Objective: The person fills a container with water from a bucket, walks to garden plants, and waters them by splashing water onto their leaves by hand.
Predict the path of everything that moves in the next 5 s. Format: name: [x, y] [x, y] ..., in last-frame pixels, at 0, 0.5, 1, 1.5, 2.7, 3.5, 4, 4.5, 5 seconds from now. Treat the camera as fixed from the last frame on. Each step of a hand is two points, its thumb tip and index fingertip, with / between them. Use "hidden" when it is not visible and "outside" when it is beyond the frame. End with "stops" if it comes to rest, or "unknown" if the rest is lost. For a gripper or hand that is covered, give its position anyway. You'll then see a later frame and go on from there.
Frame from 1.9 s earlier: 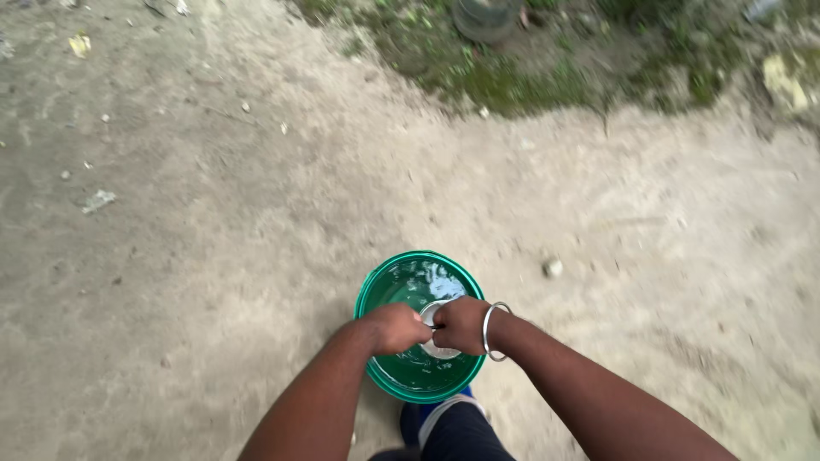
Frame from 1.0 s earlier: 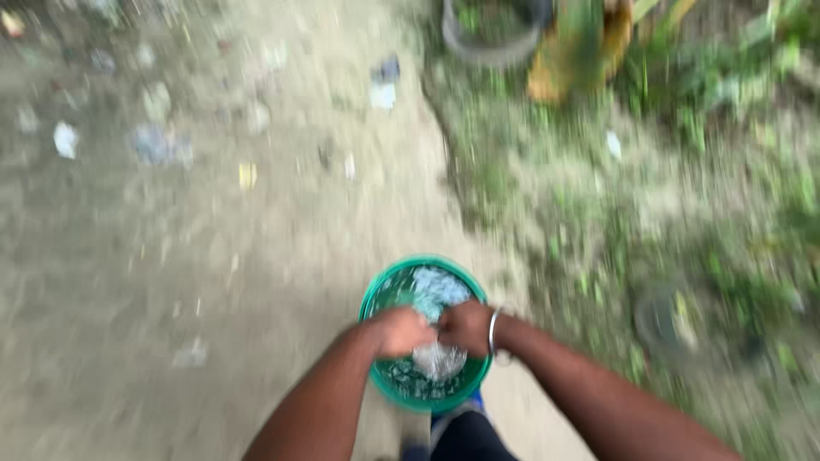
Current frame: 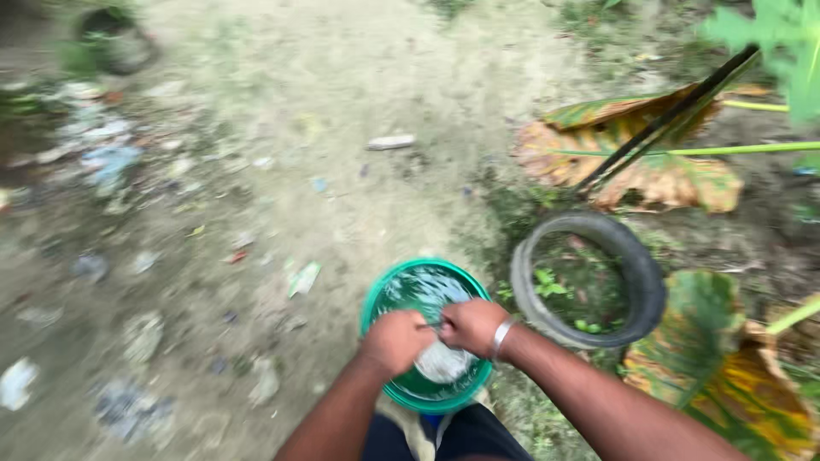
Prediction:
green plastic bucket: [428, 336] [370, 112] [321, 13] outside outside outside stops
white and blue plastic tub: [442, 357] [442, 357] [442, 357] [442, 357] [442, 357] [442, 357] [442, 357] [442, 357] outside
left hand: [431, 333]/[422, 330] [359, 54]/[353, 64] outside outside outside outside outside outside outside
right hand: [444, 332]/[452, 328] [371, 71]/[377, 72] outside outside outside outside outside outside outside

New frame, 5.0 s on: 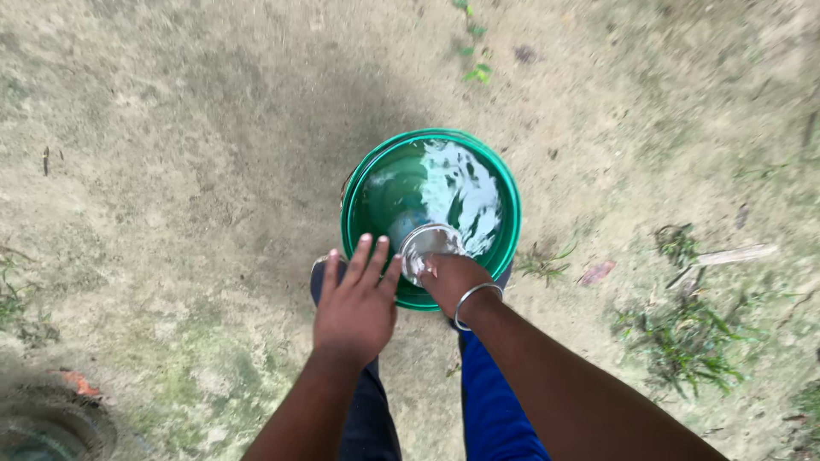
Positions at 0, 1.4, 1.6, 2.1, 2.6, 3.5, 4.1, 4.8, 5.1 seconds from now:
white and blue plastic tub: [429, 247] [416, 232] [421, 235] [433, 222] [429, 219] [446, 223] [442, 224] [455, 232] [503, 234]
left hand: [389, 296]/[396, 255] [440, 272]/[371, 220] [412, 244]/[349, 221] [425, 238]/[384, 212] [410, 228]/[384, 221] [410, 239]/[392, 236] [412, 234]/[385, 236] [394, 239]/[409, 256] [404, 246]/[418, 266]
right hand: [419, 278]/[430, 279] [442, 239]/[431, 238] [460, 240]/[448, 237] [474, 221]/[462, 216] [453, 232]/[447, 223] [452, 249]/[450, 241] [453, 242]/[451, 233] [453, 276]/[450, 258] [511, 333]/[502, 294]

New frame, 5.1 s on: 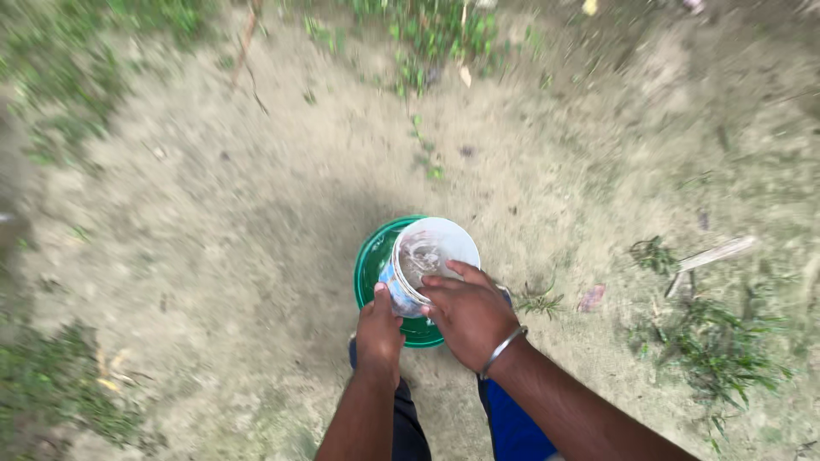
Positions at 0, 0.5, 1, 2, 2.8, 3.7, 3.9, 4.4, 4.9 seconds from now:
white and blue plastic tub: [428, 265] [420, 201] hidden hidden hidden hidden hidden hidden hidden
left hand: [379, 287]/[396, 301] [300, 242]/[333, 268] unknown
right hand: [428, 312]/[423, 295] [405, 362]/[414, 292] unknown

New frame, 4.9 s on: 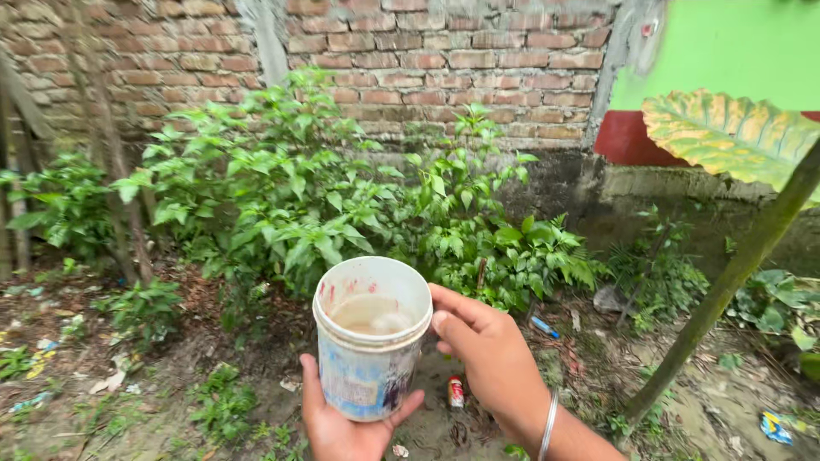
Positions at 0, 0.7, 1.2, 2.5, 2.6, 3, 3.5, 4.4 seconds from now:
white and blue plastic tub: [370, 338] [394, 175] [436, 136] [425, 130] [428, 130] [448, 131] [472, 112] [433, 131]
left hand: [301, 355]/[358, 330] [355, 180]/[384, 176] [402, 134]/[423, 131] [399, 131]/[414, 128] [402, 130]/[418, 127] [420, 126]/[437, 127] [445, 102]/[457, 111] [404, 131]/[424, 130]
right hand: [439, 323]/[425, 294] [427, 160]/[423, 152] [484, 129]/[474, 128] [486, 102]/[481, 107] [489, 106]/[485, 113] [504, 105]/[502, 106] [499, 120]/[498, 119] [478, 112]/[474, 118]

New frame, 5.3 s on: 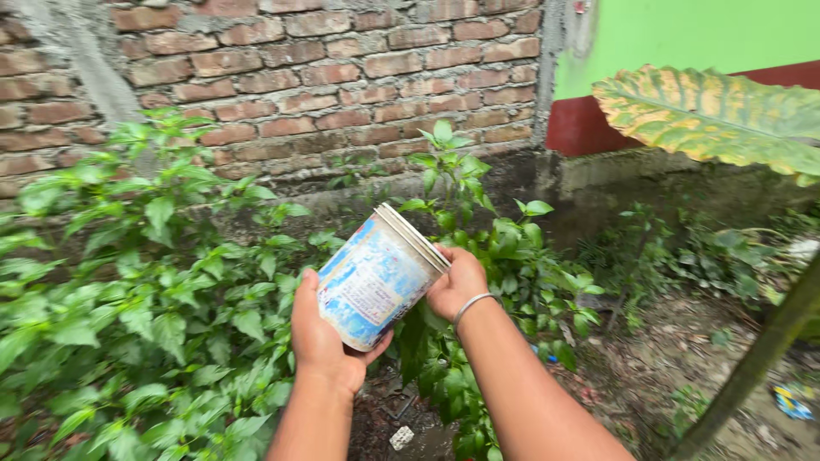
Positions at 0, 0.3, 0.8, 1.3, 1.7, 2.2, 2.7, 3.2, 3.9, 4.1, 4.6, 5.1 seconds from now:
white and blue plastic tub: [379, 277] [360, 273] [321, 271] [375, 270] [437, 279] [424, 268] [440, 271] [488, 283] [481, 285] [492, 286] [541, 276] [518, 265]
left hand: [307, 273]/[349, 269] [287, 269]/[321, 266] [252, 287]/[302, 270] [309, 274]/[349, 267] [377, 272]/[404, 276] [369, 283]/[402, 268] [382, 280]/[412, 270] [437, 276]/[451, 280] [429, 285]/[451, 284] [440, 284]/[460, 287] [498, 264]/[499, 268] [473, 261]/[491, 267]
right hand: [438, 247]/[428, 243] [408, 246]/[391, 239] [399, 179]/[394, 183] [435, 202]/[432, 207] [467, 253]/[458, 251] [456, 204]/[442, 209] [479, 202]/[468, 208] [509, 266]/[497, 262] [513, 271]/[508, 278] [532, 257]/[523, 260] [559, 266]/[544, 262] [553, 234]/[540, 235]

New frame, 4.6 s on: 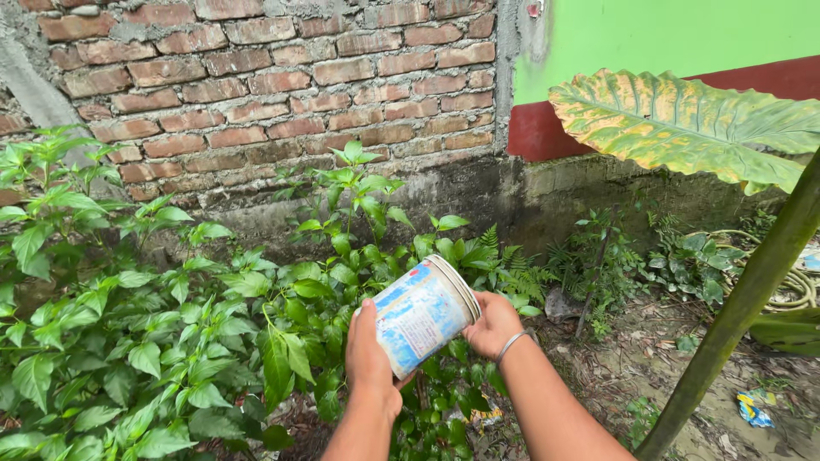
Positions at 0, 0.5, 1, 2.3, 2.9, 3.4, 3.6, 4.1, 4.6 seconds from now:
white and blue plastic tub: [419, 314] [401, 301] [412, 305] [427, 288] [358, 304] [292, 298] [260, 300] [260, 296] [277, 284]
left hand: [365, 305]/[379, 305] [344, 300]/[376, 302] [355, 299]/[384, 306] [372, 283]/[404, 286] [299, 291]/[310, 292] [220, 303]/[254, 306] [180, 311]/[233, 300] [177, 298]/[215, 294] [219, 270]/[200, 271]
right hand: [472, 292]/[456, 288] [473, 255]/[462, 255] [480, 249]/[469, 253] [500, 241]/[489, 245] [420, 293]/[405, 289] [384, 279]/[372, 271] [353, 255]/[338, 259] [342, 239]/[339, 247] [381, 279]/[371, 276]

